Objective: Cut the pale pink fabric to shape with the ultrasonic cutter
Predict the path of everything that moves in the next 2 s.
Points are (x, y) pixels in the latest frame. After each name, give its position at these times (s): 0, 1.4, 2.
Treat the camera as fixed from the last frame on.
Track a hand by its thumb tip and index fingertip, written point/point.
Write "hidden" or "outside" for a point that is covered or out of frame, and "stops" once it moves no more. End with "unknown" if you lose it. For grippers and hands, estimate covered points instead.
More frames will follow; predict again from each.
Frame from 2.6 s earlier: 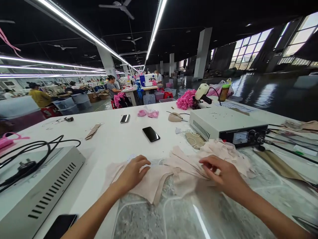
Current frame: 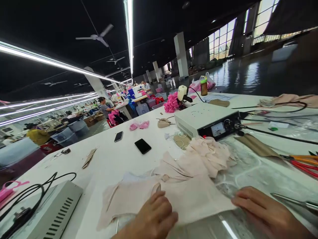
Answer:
pale pink fabric piece: (191, 198) outside (216, 238)
left hand: (169, 210)/(174, 212) (261, 238)/(253, 219) (250, 225)/(245, 216)
right hand: (245, 211)/(235, 210) (288, 213)/(281, 213) (275, 204)/(273, 207)

